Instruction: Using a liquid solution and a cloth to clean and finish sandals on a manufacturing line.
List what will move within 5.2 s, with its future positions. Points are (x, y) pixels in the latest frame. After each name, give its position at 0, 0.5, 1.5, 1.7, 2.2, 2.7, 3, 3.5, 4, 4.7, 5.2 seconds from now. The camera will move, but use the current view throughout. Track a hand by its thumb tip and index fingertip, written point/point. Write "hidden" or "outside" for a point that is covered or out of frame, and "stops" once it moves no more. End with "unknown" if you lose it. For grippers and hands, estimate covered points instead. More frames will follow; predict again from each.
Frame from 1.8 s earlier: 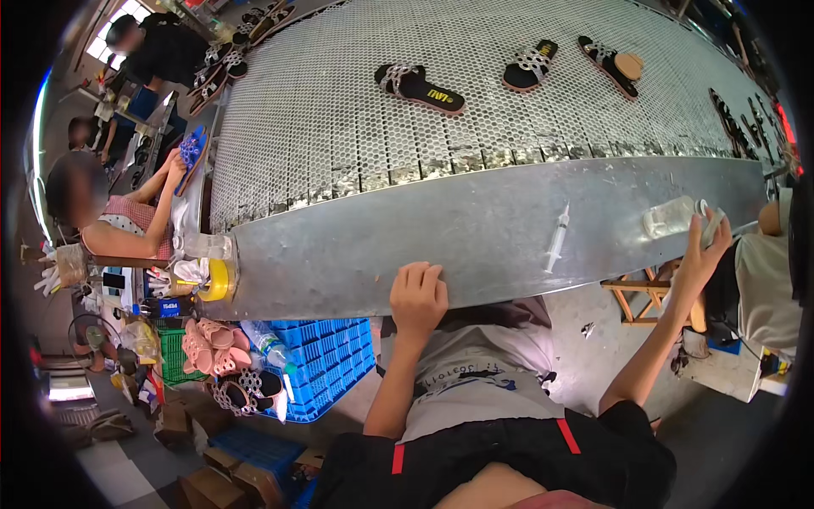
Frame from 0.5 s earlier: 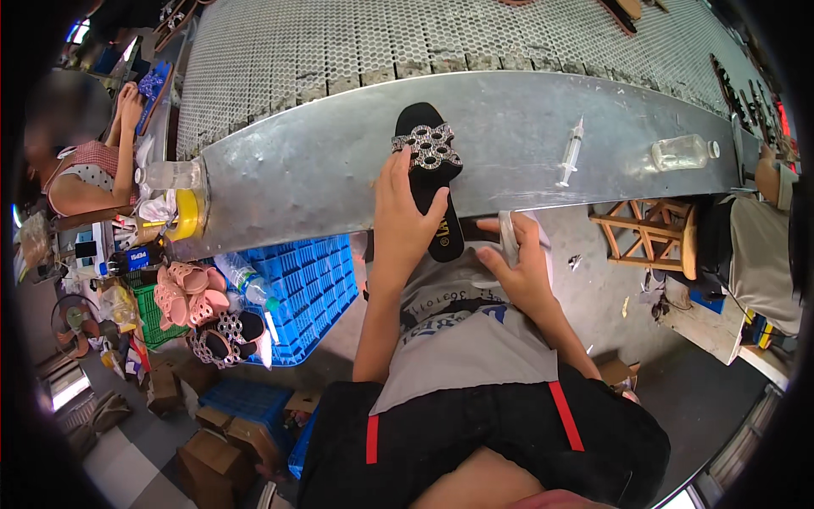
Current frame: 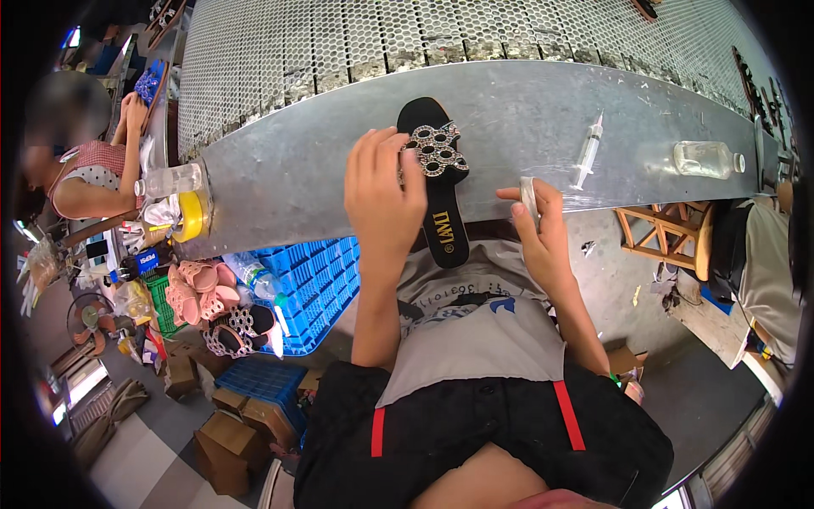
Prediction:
black sandal with rhinestone strap: (435, 181) (449, 186) (438, 195) (441, 193) (442, 170) outside outside outside outside hidden hidden
black sandal with rhinestone strap: outside outside outside outside outside outside outside outside outside (393, 255) (398, 244)
white cleaning cloth: (529, 201) (521, 172) (490, 179) (484, 149) (511, 182) (516, 136) (517, 145) (530, 137) (542, 131) (555, 129) (478, 172)
left hand: (418, 158)/(400, 134) (440, 213)/(464, 195) (457, 210)/(463, 190) (465, 212)/(468, 191) (458, 176)/(446, 135) (476, 33)/(454, 16) (575, 12)/(569, 2) (582, 6)/(599, 1) (489, 27)/(512, 6) (476, 220)/(490, 200) (436, 215)/(425, 169)
right hand: (515, 208)/(523, 184) (523, 186)/(519, 170) (510, 205)/(489, 180) (504, 189)/(485, 159) (531, 210)/(515, 181) (523, 163)/(519, 134) (522, 170)/(520, 142) (525, 172)/(520, 152) (547, 147)/(541, 132) (556, 149)/(555, 125) (503, 202)/(477, 173)

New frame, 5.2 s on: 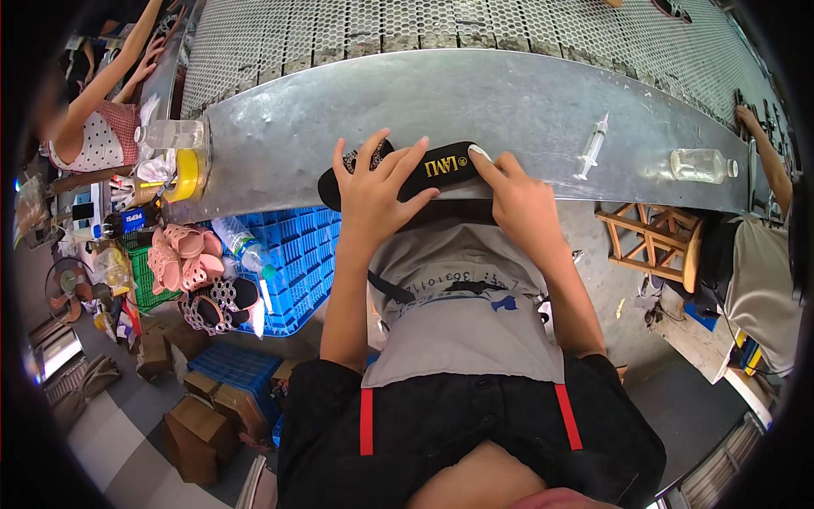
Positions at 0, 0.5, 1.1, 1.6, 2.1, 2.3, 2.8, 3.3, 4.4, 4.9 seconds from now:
black sandal with rhinestone strap: (404, 174) (406, 167) (404, 169) (400, 173) (396, 176) (406, 176) (413, 176) (403, 176) (381, 177) (376, 171)
white cleaning cloth: (478, 151) (470, 138) (501, 170) (517, 163) (533, 148) (436, 153) (518, 139) (529, 149) (544, 154) (553, 159)
left hand: (433, 190)/(427, 140) (435, 188)/(425, 143) (433, 188)/(419, 155) (430, 193)/(421, 140) (430, 194)/(413, 129) (429, 194)/(414, 129) (419, 197)/(425, 153) (420, 192)/(437, 192) (387, 189)/(383, 173) (398, 183)/(392, 183)
right hand: (500, 183)/(477, 151) (501, 183)/(471, 144) (512, 211)/(488, 175) (527, 202)/(509, 164) (541, 180)/(520, 149) (471, 183)/(447, 153) (536, 169)/(518, 142) (541, 176)/(525, 151) (554, 176)/(538, 154) (561, 179)/(546, 158)

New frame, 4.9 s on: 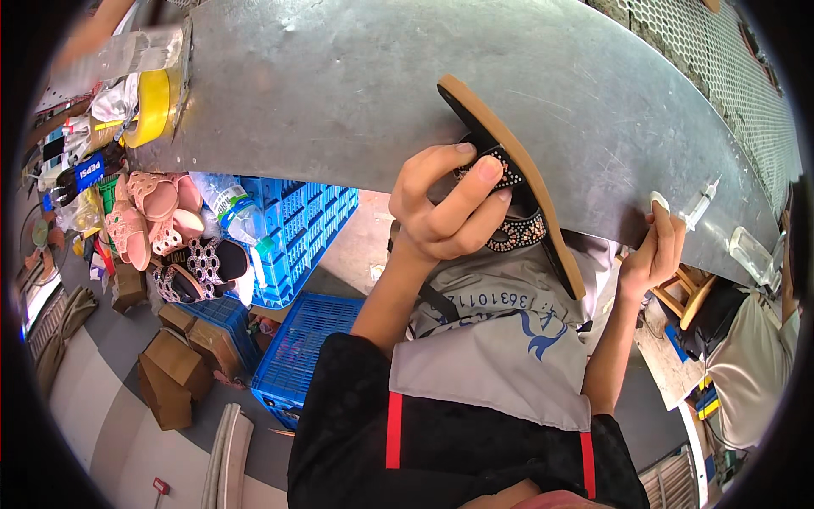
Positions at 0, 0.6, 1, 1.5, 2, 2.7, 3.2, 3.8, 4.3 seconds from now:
black sandal with rhinestone strap: (515, 191) (500, 166) (463, 130) (461, 142) (462, 154) (436, 9) outside stops
white cleaning cloth: (659, 201) (639, 195) (636, 177) (600, 105) (596, 104) (652, 144) (665, 148) (667, 157) (647, 151)
left hand: (498, 180)/(503, 190) (498, 180)/(519, 169) (543, 152)/(576, 151) (557, 177)/(584, 182) (559, 177)/(583, 181) outside unknown
right hand: (657, 224)/(655, 198) (640, 223)/(637, 197) (634, 211)/(637, 181) (598, 161)/(600, 106) (598, 164)/(597, 108) (652, 175)/(656, 143) (661, 171)/(665, 141) (659, 176)/(669, 148) (635, 179)/(652, 150)

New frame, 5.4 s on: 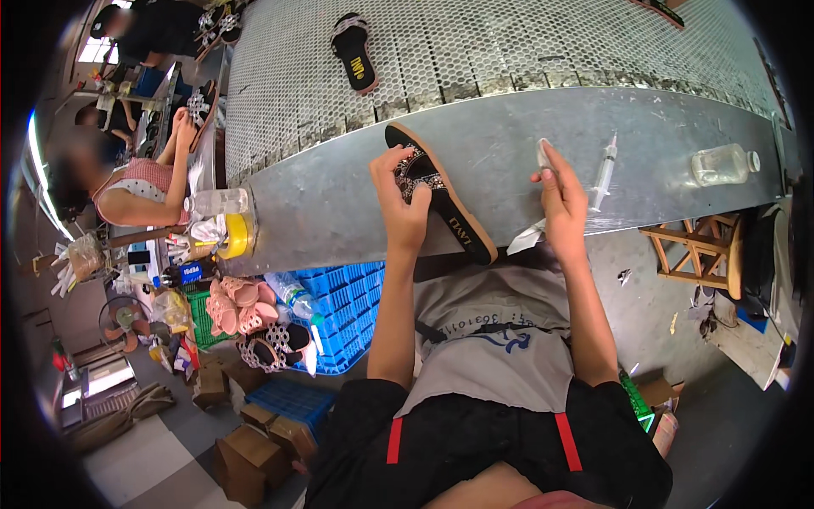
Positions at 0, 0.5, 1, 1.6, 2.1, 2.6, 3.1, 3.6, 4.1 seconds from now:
black sandal with rhinestone strap: (440, 193) (432, 197) (438, 200) (439, 194) (449, 194) (451, 194) (462, 186) (459, 174) (462, 176)
white cleaning cloth: (543, 155) (547, 152) (404, 161) (422, 166) (413, 152) (434, 164) (428, 154) (544, 273) (548, 281)
left hand: (426, 185)/(414, 152) (410, 199)/(393, 162) (405, 175)/(392, 160) (417, 169)/(400, 161) (428, 168)/(410, 160) (429, 167)/(410, 160) (433, 161)/(415, 153) (428, 148)/(415, 142) (443, 132)/(429, 120)
right hand: (546, 173)/(543, 146) (549, 171)/(544, 144) (442, 189)/(406, 165) (456, 198)/(417, 168) (459, 182)/(415, 156) (471, 190)/(428, 162) (473, 178)/(426, 155) (550, 291)/(546, 261) (551, 296)/(548, 271)

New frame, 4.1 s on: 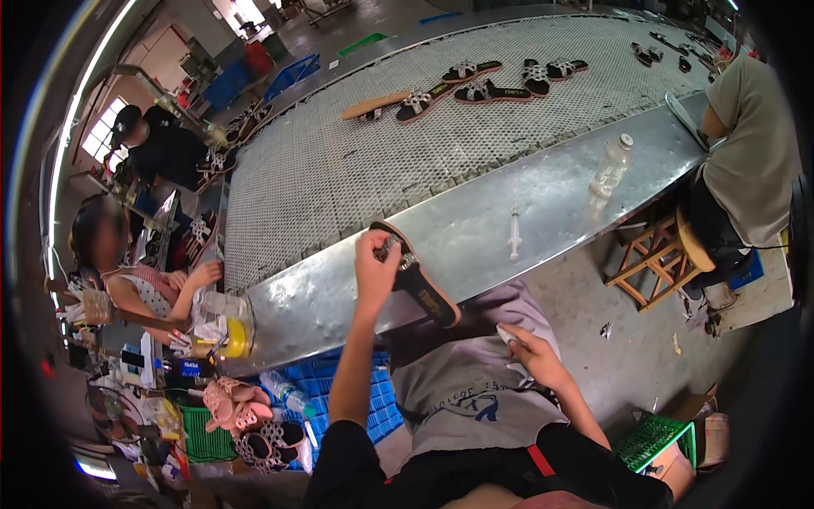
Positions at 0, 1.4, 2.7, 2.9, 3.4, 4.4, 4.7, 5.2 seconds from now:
black sandal with rhinestone strap: (415, 275) hidden (314, 192) (314, 192) (314, 192) (314, 192) (314, 192) hidden
white cleaning cloth: (505, 335) (431, 313) (476, 338) (502, 298) (568, 231) (666, 249) (667, 259) (620, 295)
clear plastic bottle with white cap: (612, 165) (612, 165) (612, 165) (612, 165) (612, 165) (611, 169) (622, 226) (586, 306)
left hand: (390, 239)/(379, 233) (420, 309)/(431, 297) (471, 298)/(472, 292) (495, 284)/(492, 285) (560, 246)/(559, 245) (623, 193)/(606, 161) (626, 256)/(619, 222) (585, 331)/(583, 310)
right hand: (512, 346)/(502, 326) (439, 322)/(435, 313) (488, 321)/(482, 325) (509, 274)/(504, 278) (566, 242)/(567, 230) (657, 246)/(656, 244) (656, 262)/(653, 255) (612, 302)/(609, 291)

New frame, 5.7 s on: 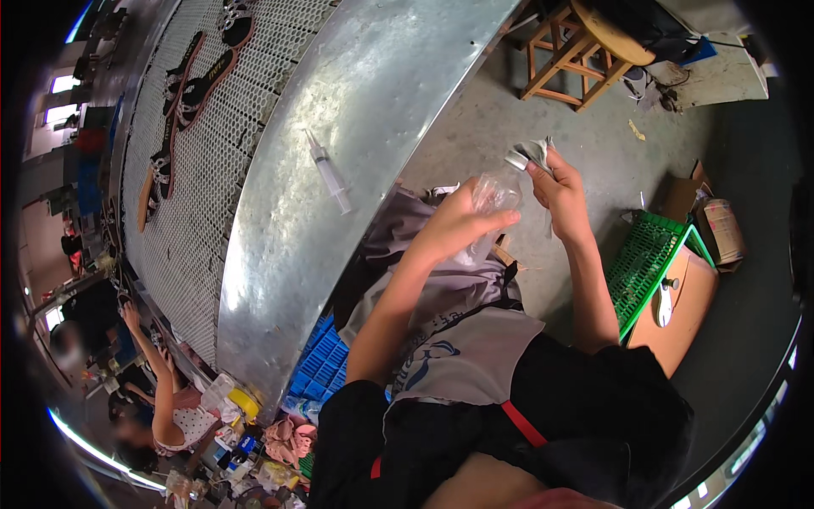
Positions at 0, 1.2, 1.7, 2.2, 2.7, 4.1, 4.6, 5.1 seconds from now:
black sandal with rhinestone strap: (164, 160) (164, 160) (164, 160) (167, 203) (294, 283) (387, 346) stops
white cleaning cloth: (534, 154) hidden hidden hidden hidden (374, 285) (359, 306) (374, 307)
clear plastic bottle with white cap: (490, 207) (389, 13) (371, 40) stops
left hand: (515, 213)/(502, 190) (446, 33)/outside (270, 70)/(266, 61) (171, 205)/(171, 206) (316, 276)/(312, 271) (369, 323)/(374, 303) (372, 319)/(372, 293) (371, 322)/(372, 291)
right hand: (528, 167)/(523, 164) (563, 206)/(560, 201) (563, 213)/(562, 207) (562, 170)/(561, 169) (528, 172)/(527, 173) (381, 295)/(368, 293) (379, 299)/(358, 311) (390, 299)/(369, 313)

